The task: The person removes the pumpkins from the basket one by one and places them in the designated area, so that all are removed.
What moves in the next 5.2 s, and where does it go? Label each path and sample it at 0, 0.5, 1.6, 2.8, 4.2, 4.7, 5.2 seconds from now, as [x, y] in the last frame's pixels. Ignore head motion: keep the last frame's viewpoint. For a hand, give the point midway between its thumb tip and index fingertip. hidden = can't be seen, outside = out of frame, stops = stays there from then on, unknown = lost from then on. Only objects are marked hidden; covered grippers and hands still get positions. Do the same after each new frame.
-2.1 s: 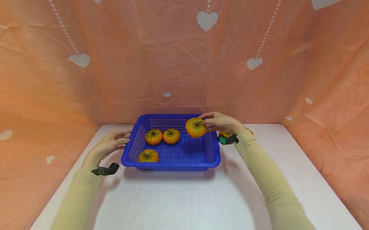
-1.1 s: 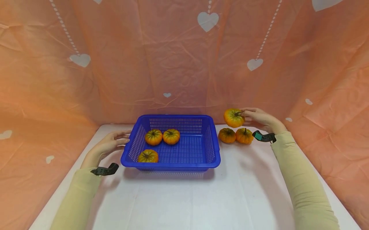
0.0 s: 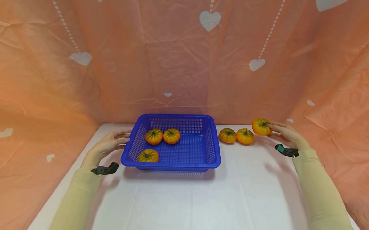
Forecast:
small orange pumpkin: [262, 127] hidden [263, 136] stops

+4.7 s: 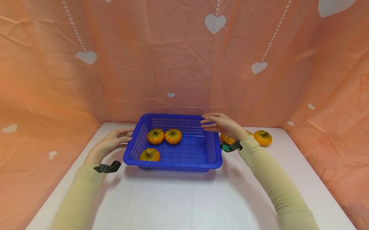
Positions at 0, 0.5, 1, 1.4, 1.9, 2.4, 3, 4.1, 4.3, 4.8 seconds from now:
right hand: [202, 117] [191, 121] [183, 125] [179, 128] [177, 130] [175, 132] [175, 132] [173, 135] [173, 133] [174, 128]

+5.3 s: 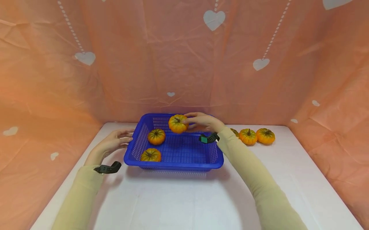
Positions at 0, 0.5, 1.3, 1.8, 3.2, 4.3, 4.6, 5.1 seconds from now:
small orange pumpkin: [178, 124] [189, 124] [215, 127] [231, 134] [236, 155] [235, 158] stops
right hand: [180, 119] [192, 119] [219, 122] [235, 130] [241, 152] [240, 155] [242, 154] [247, 135]

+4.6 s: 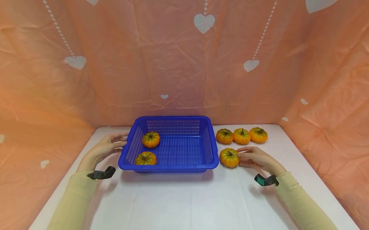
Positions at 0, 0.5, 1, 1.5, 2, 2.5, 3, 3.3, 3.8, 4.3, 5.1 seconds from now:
right hand: [236, 153] [241, 135] [220, 121] [191, 124] [168, 132] [157, 138] [151, 146] [151, 147] [148, 151] [146, 152] [143, 154]

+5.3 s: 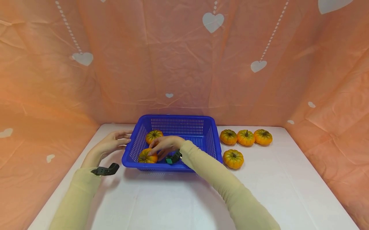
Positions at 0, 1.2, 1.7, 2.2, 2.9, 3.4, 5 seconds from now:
small orange pumpkin: [148, 157] [163, 137] [178, 124] [199, 118] [223, 121] [240, 128] hidden
right hand: [147, 152] [164, 132] [180, 119] [202, 113] [227, 117] [243, 123] unknown

